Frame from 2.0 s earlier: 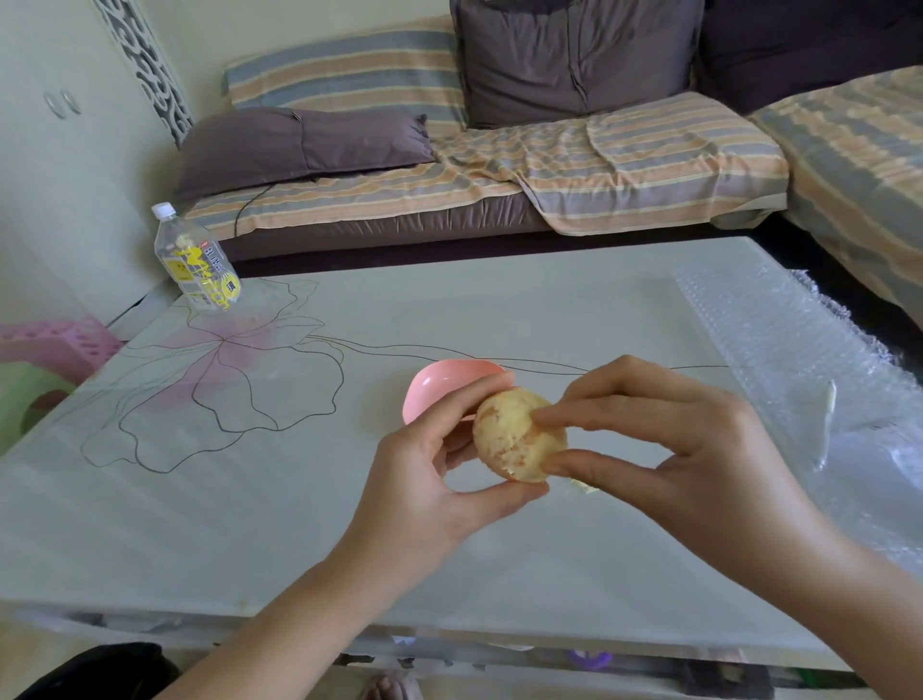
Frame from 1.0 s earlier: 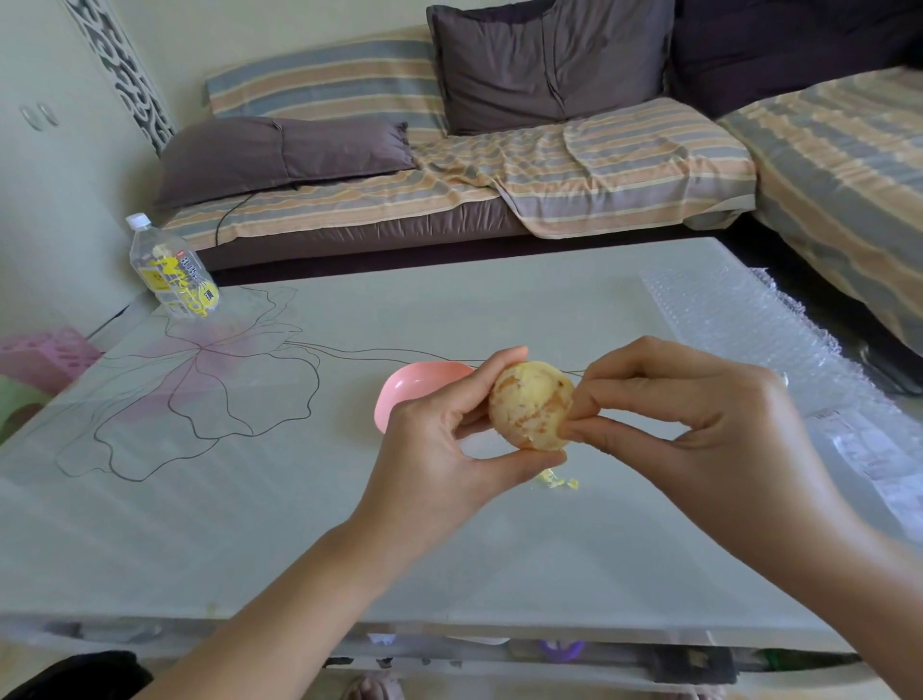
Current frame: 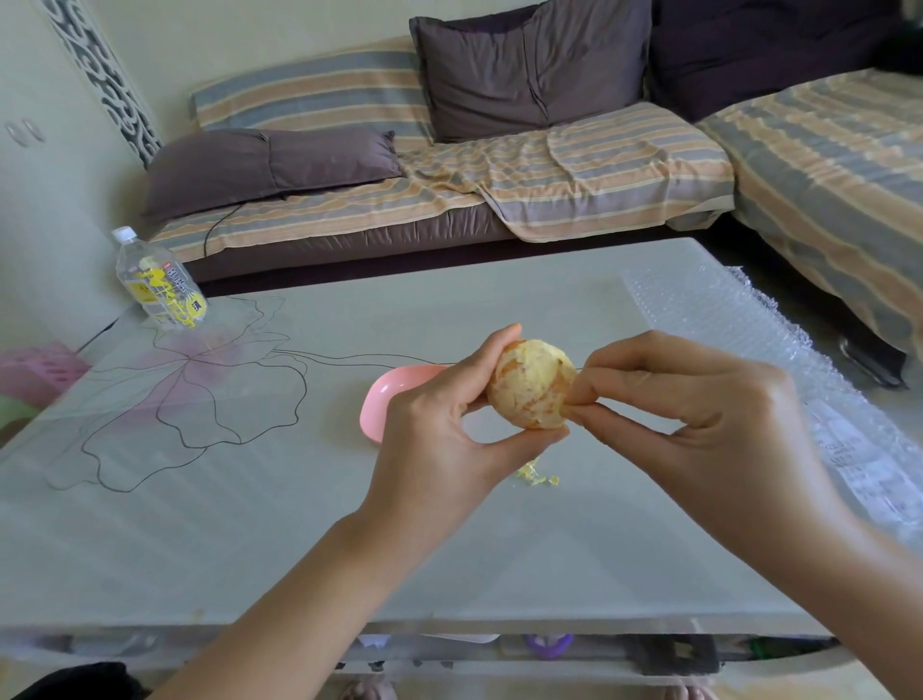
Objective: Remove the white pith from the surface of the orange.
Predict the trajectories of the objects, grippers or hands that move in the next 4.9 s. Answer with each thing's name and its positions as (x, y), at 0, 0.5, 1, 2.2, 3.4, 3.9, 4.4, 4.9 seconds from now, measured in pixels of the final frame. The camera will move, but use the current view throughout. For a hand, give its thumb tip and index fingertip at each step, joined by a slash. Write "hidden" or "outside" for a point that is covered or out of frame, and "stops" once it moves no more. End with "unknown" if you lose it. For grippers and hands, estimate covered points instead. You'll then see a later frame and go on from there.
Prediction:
peeled orange: (532, 384) (527, 388) (516, 402) (421, 426) (418, 424) (466, 409) (487, 403) (472, 396)
left hand: (566, 437)/(524, 324) (561, 445)/(524, 329) (550, 447)/(529, 379) (445, 465)/(425, 393) (447, 464)/(427, 393) (496, 452)/(474, 372) (523, 444)/(495, 359) (511, 435)/(477, 348)
right hand: (580, 400)/(568, 405) (576, 390)/(562, 385) (562, 384)/(555, 388) (517, 433)/(528, 434) (485, 395)/(487, 401) (483, 422)/(477, 403) (515, 410)/(512, 413) (502, 405)/(502, 400)

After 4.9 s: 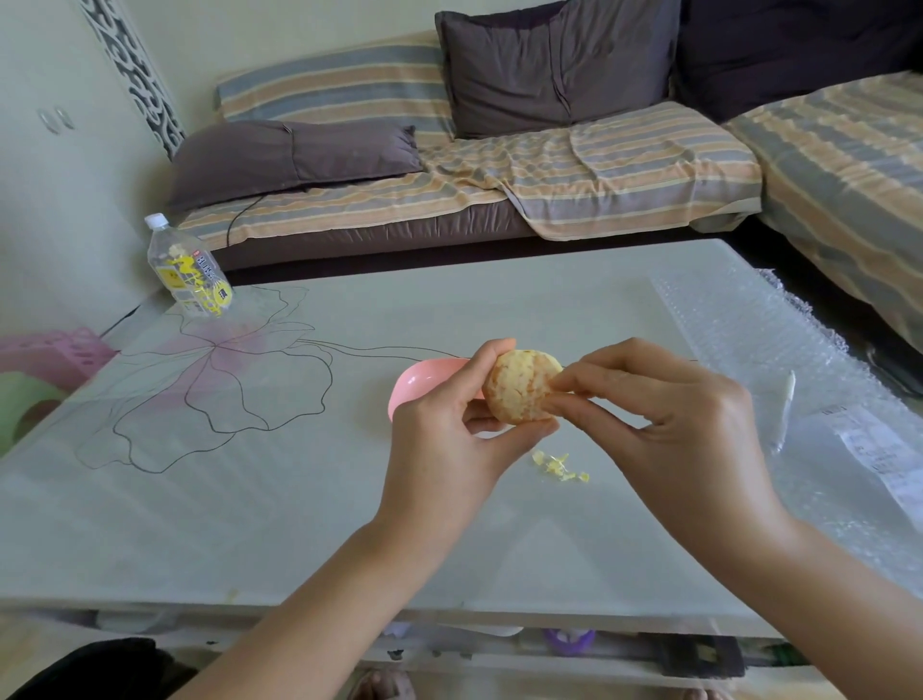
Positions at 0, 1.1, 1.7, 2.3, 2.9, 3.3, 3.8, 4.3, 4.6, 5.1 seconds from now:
peeled orange: (524, 387) (513, 391) (510, 405) (500, 407) (487, 410) (497, 405) (527, 400) (569, 440) (582, 441) (576, 406)
left hand: (560, 427)/(533, 339) (556, 425)/(525, 357) (544, 439)/(527, 386) (529, 451)/(504, 376) (522, 452)/(500, 373) (531, 451)/(510, 372) (544, 439)/(540, 360) (578, 501)/(576, 397) (590, 517)/(587, 400) (584, 480)/(583, 366)
right hand: (556, 396)/(554, 392) (546, 384)/(553, 377) (558, 400)/(556, 404) (554, 389)/(534, 377) (532, 411)/(519, 406) (542, 400)/(529, 401) (563, 418)/(550, 387) (606, 446)/(604, 448) (626, 473)/(617, 446) (616, 476)/(640, 449)

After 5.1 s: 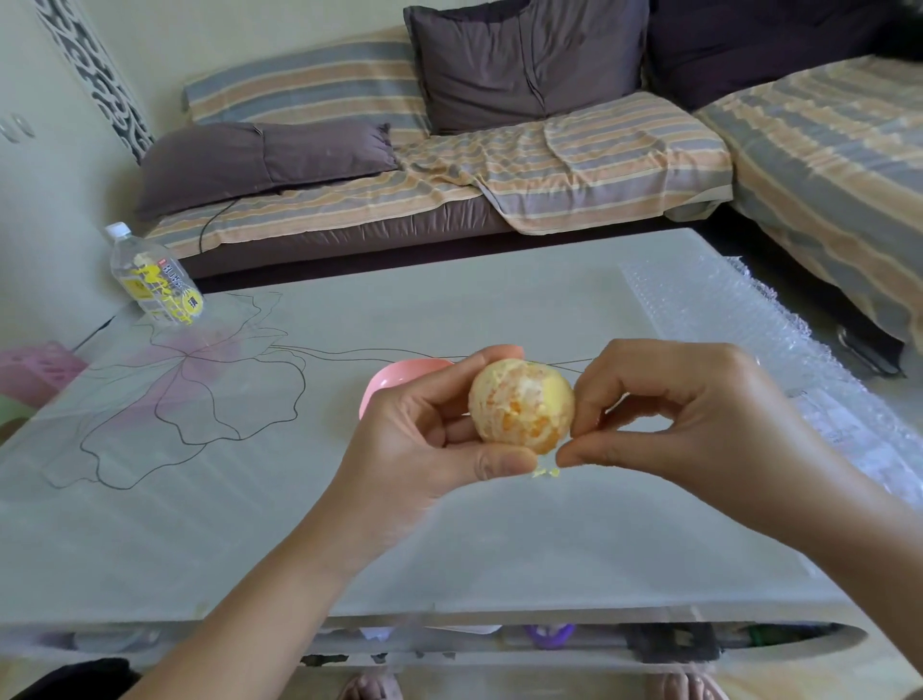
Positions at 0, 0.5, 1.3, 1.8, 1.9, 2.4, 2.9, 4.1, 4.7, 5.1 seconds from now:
peeled orange: (521, 406) (502, 400) (507, 409) (505, 405) (507, 407) (505, 399) (501, 395) (464, 379) (430, 413) (420, 422)
left hand: (530, 480)/(527, 364) (522, 474)/(518, 340) (534, 481)/(528, 354) (529, 466)/(521, 347) (535, 470)/(524, 351) (543, 468)/(523, 348) (529, 457)/(511, 348) (479, 428)/(462, 348) (442, 451)/(432, 391) (435, 453)/(422, 399)
right hand: (556, 474)/(580, 446) (531, 445)/(538, 386) (542, 448)/(543, 392) (537, 436)/(545, 405) (532, 439)/(547, 412) (534, 432)/(545, 403) (532, 414)/(565, 396) (555, 399)/(537, 400) (539, 412)/(497, 410) (520, 424)/(492, 413)

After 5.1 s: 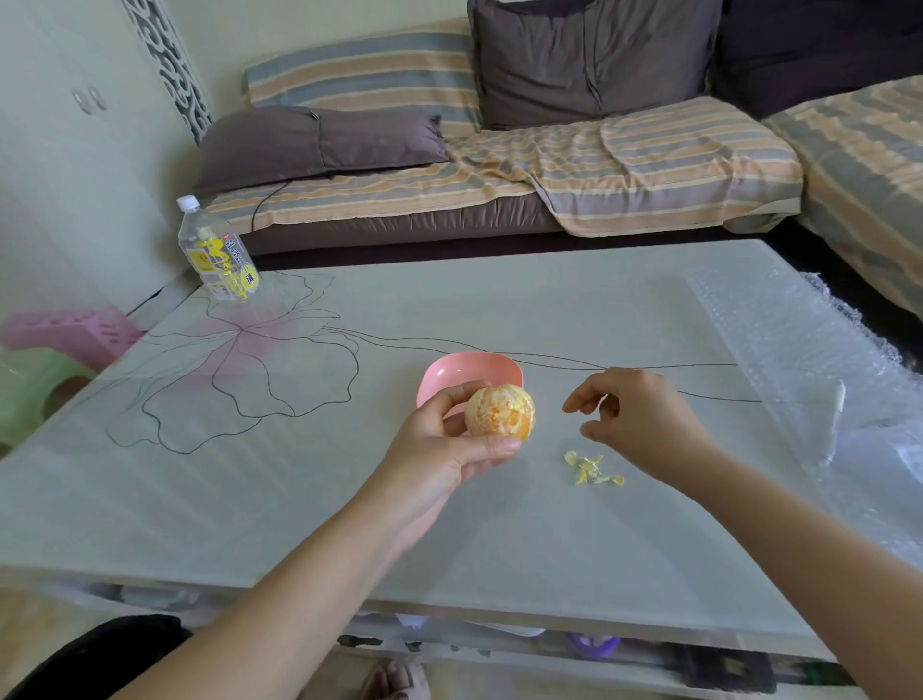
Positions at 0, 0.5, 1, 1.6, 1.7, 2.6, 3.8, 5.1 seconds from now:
peeled orange: (499, 416) (510, 405) (542, 399) (577, 396) (579, 395) (581, 413) (570, 423) (516, 431)
left hand: (515, 448)/(499, 392) (540, 449)/(513, 380) (566, 435)/(546, 364) (604, 437)/(586, 360) (612, 440)/(589, 361) (611, 474)/(581, 374) (604, 483)/(569, 392) (547, 458)/(525, 391)
right hand: (594, 427)/(566, 413) (549, 405)/(575, 392) (583, 400)/(629, 404) (624, 394)/(646, 399) (629, 392)/(650, 403) (642, 416)/(636, 369) (625, 423)/(623, 427) (623, 423)/(597, 422)

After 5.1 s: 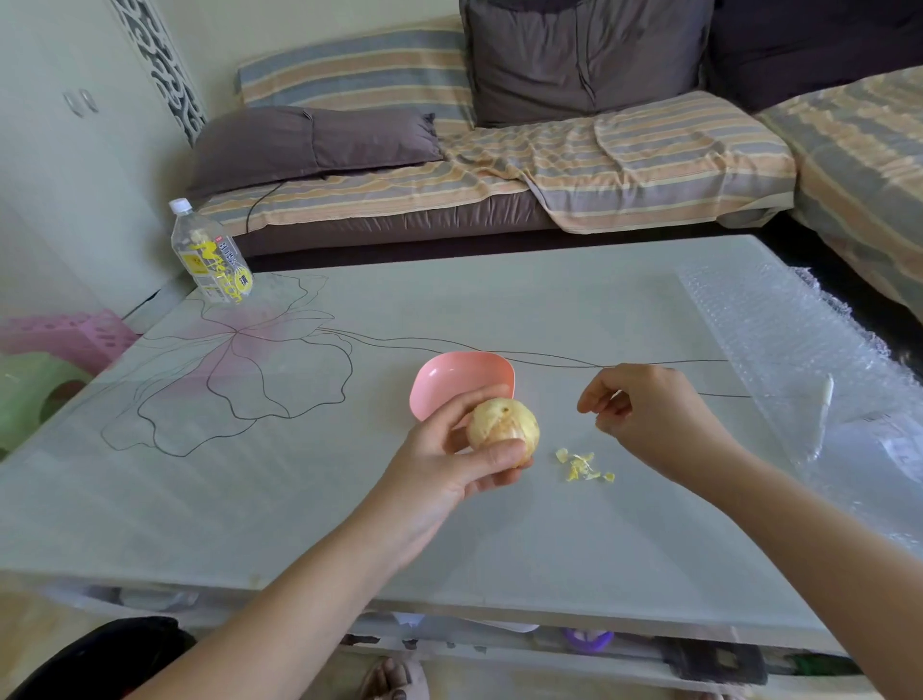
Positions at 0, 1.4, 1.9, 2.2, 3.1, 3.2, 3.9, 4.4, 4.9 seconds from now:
peeled orange: (503, 430) (519, 413) (515, 400) (516, 397) (545, 406) (554, 409) (554, 399) stops
left hand: (533, 456)/(512, 391) (560, 455)/(550, 397) (560, 444)/(545, 381) (566, 436)/(546, 377) (577, 468)/(573, 367) (584, 467)/(583, 368) (595, 458)/(584, 360) (598, 451)/(580, 350) (603, 452)/(590, 360)
right hand: (611, 421)/(585, 420) (560, 418)/(568, 441) (563, 404)/(571, 434) (566, 398)/(566, 423) (576, 420)/(536, 405) (582, 422)/(572, 420) (574, 403)/(585, 407) (598, 392)/(593, 400) (606, 400)/(616, 419)

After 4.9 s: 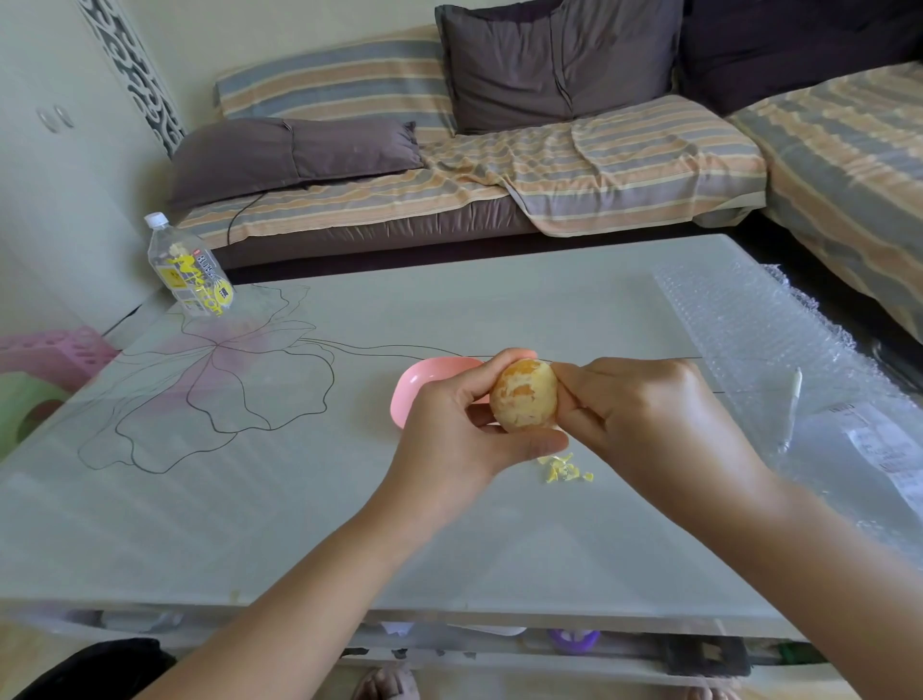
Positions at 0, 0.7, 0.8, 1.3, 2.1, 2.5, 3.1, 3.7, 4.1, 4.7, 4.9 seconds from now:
peeled orange: (524, 395) (528, 386) (528, 388) (533, 394) (504, 419) (493, 413) (509, 414) (539, 414) (534, 409) (535, 408) (537, 397)
left hand: (570, 452)/(555, 362) (574, 433)/(551, 352) (576, 433)/(552, 355) (574, 442)/(557, 358) (532, 460)/(521, 381) (520, 447)/(494, 390) (528, 449)/(531, 385) (560, 456)/(565, 388) (555, 450)/(550, 374) (568, 452)/(561, 375) (567, 441)/(557, 365)
right hand: (573, 401)/(583, 419) (579, 380)/(577, 394) (576, 381)/(586, 402) (581, 402)/(606, 432) (573, 418)/(548, 416) (532, 385)/(528, 386) (546, 410)/(566, 409) (570, 407)/(587, 404) (576, 404)/(599, 412) (593, 401)/(600, 419) (572, 393)/(552, 352)

